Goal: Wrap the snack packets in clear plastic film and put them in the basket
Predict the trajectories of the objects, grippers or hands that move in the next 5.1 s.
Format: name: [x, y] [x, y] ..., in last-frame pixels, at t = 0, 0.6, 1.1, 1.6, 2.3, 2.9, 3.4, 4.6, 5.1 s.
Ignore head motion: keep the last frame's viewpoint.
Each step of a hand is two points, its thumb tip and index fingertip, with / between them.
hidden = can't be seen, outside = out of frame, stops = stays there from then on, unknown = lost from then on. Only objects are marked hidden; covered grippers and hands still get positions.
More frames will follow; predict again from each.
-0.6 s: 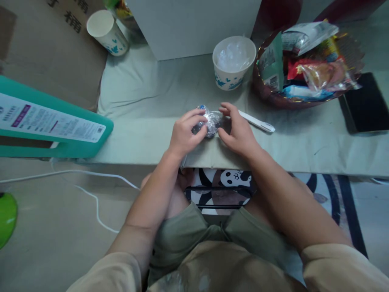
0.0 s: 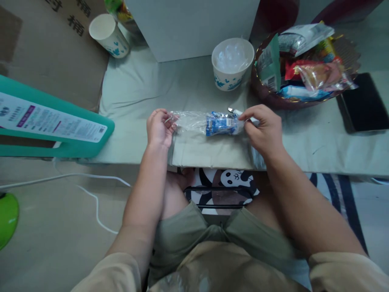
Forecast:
blue snack packet: [221, 124] [213, 124] [209, 126] [208, 133] [210, 135] [230, 126] outside hidden [353, 36]
clear plastic film: [201, 122] [210, 126] [200, 134] [208, 136] [206, 134] [200, 132] [223, 134] [225, 133] [203, 115]
left hand: [165, 105]/[165, 114] [168, 113]/[167, 114] [186, 115]/[179, 124] [182, 108]/[188, 122] [181, 106]/[189, 111] [174, 103]/[188, 105] [185, 101]/[199, 102] [187, 97]/[198, 102] [196, 133]/[188, 107]
right hand: [247, 123]/[236, 122] [260, 123]/[253, 125] [229, 134]/[223, 137] [226, 145]/[219, 141] [215, 144]/[208, 131] [220, 135]/[223, 117] [376, 61]/outside [302, 54]/[302, 40] [219, 143]/[214, 138]

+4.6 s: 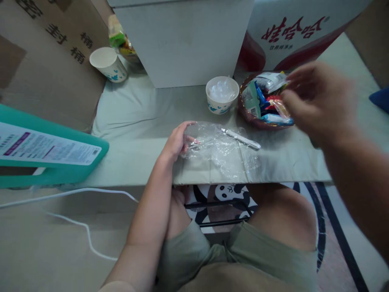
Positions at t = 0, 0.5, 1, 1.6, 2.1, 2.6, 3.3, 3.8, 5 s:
clear plastic film: [222, 151] [202, 137] [204, 145] [205, 146] [206, 139] [208, 146] [208, 164] [191, 167] [205, 151]
left hand: [188, 121]/[196, 124] [197, 153]/[189, 130] [196, 158]/[196, 151] [161, 132]/[158, 140] [162, 133]/[164, 140] [172, 138]/[171, 147] [185, 150]/[182, 133] [177, 153]/[171, 132] [191, 148]/[191, 147]
right hand: [276, 98]/[274, 89] [217, 161]/[212, 156] [220, 160]/[215, 156] [256, 184]/[232, 149] [254, 144]/[253, 147] [239, 146]/[242, 140] [222, 183]/[224, 156] [196, 163]/[202, 163] [220, 146]/[219, 145]

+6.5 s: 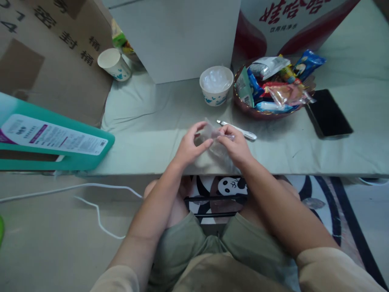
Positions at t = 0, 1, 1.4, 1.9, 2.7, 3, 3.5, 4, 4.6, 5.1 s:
blue snack packet: [308, 64] [308, 64] [308, 64] [308, 64] outside outside outside outside stops
clear plastic film: [210, 134] [216, 79] [218, 77] [222, 64] outside outside hidden hidden hidden hidden
paper cup holding plastic film: [216, 85] [216, 85] [216, 80] [221, 67] outside outside outside outside hidden hidden
brown basket of snacks: [274, 89] [274, 89] [274, 89] [272, 88] outside [373, 59] [373, 12] [375, 5] stops
left hand: [210, 138]/[207, 127] [228, 85]/[220, 91] [213, 95]/[216, 96] [210, 84]/[214, 91] [308, 59]/[325, 49] [265, 82]/[268, 76] [263, 84]/[267, 78] [229, 86]/[230, 76] [134, 114]/[135, 112] [134, 119]/[134, 120]
right hand: [216, 137]/[222, 138] [235, 114]/[230, 121] [298, 111]/[305, 111] [284, 108]/[282, 108] outside [376, 76]/[374, 72] [367, 17]/[348, 28] [290, 97]/[288, 92] [123, 86]/[113, 80] [123, 75]/[124, 72]

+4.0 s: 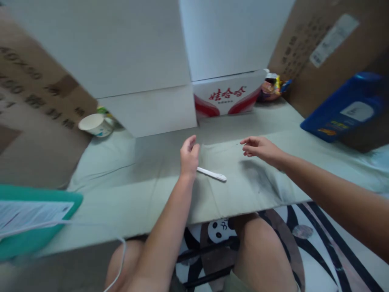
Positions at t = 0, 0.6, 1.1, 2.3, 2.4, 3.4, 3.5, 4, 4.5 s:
empty paper cup with blue print: [96, 125] [96, 125] [102, 130] [210, 145] [214, 146] stops
clear plastic bowl: hidden [98, 126] [113, 121] [151, 158] [163, 159] [184, 158] stops
wrapped green cracker packet bundle: [101, 109] [101, 109] [101, 110] [142, 153] [155, 156] [191, 155] [192, 153] [178, 137] [179, 139]
wrapped long yellow snack packet: hidden hidden hidden [167, 152] [180, 155] stops
wrapped reddish-pink snack packet: hidden hidden hidden [151, 166] [162, 170] hidden hidden [188, 167] [188, 167]
left hand: [196, 144]/[196, 136] [112, 175]/[114, 173] [112, 179]/[112, 180] [143, 170]/[126, 156] [155, 170]/[139, 155] [189, 172]/[194, 144] [186, 170]/[191, 142] [178, 149]/[181, 132] [177, 150]/[184, 137]
right hand: [241, 148]/[239, 144] [105, 148]/[97, 144] [108, 135]/[109, 132] [216, 161]/[213, 157] [223, 158]/[217, 149] [220, 162]/[216, 147] [223, 161]/[220, 147] [221, 161]/[217, 148] [207, 166]/[201, 155]

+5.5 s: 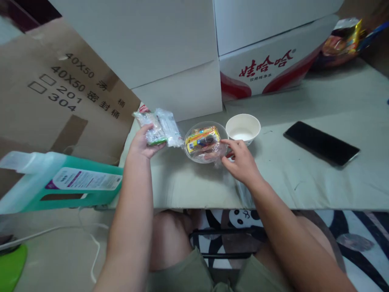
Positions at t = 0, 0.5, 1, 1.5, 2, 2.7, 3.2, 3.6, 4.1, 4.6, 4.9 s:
wrapped green cracker packet bundle: [158, 129] [154, 154] stops
wrapped long yellow snack packet: [202, 139] [202, 139] [210, 137] [211, 134] [193, 126] [165, 166] [159, 155] [158, 158] [160, 162] [160, 165] hidden
wrapped reddish-pink snack packet: [210, 152] [210, 152] [216, 150] [215, 150] [202, 135] [153, 156] [171, 158] [173, 154] [183, 153] stops
wrapped small golden snack packet: hidden hidden hidden hidden hidden [204, 136] [204, 136] [203, 132] [214, 118] [175, 133] [177, 128]
wrapped dark brown snack packet: hidden hidden hidden hidden [209, 148] [209, 148] [209, 148] [206, 147] [212, 131] [172, 149] [177, 147]
left hand: [159, 123]/[160, 123] [162, 139]/[151, 129] [207, 155]/[209, 130] [216, 161]/[210, 130] [202, 143]/[190, 125] [153, 158]/[159, 152] [171, 162]/[151, 154] [168, 158]/[157, 149] [170, 164]/[163, 153] [164, 165]/[160, 158] [171, 160]/[160, 146]
right hand: [223, 158]/[219, 142] [224, 157]/[219, 142] [225, 154]/[221, 142] [228, 153]/[221, 139] [226, 152]/[222, 137] [218, 159]/[211, 151] [202, 154]/[195, 137] [198, 158]/[192, 143] [206, 140]/[197, 130] [171, 159]/[158, 146] [203, 172]/[200, 170]

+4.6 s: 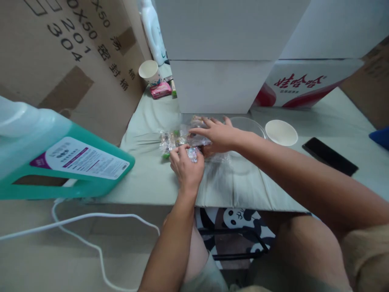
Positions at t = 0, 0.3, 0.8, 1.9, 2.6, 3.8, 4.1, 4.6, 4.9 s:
white utility knife: [268, 162] [268, 161] [267, 160] [268, 167] [272, 170] [282, 164] [311, 174] stops
wrapped dark brown snack packet: [199, 138] [203, 138] hidden [237, 175] [235, 166] [239, 167] [238, 164] [245, 170] [245, 173]
left hand: [196, 153]/[190, 145] [202, 150]/[193, 131] unknown
right hand: [207, 148]/[191, 131] [251, 166]/[247, 164] [267, 170]/[262, 167] [254, 172]/[255, 175] [261, 173]/[253, 173] [280, 168]/[281, 163] [268, 176]/[265, 158] [277, 183]/[275, 185] [290, 177]/[282, 177]

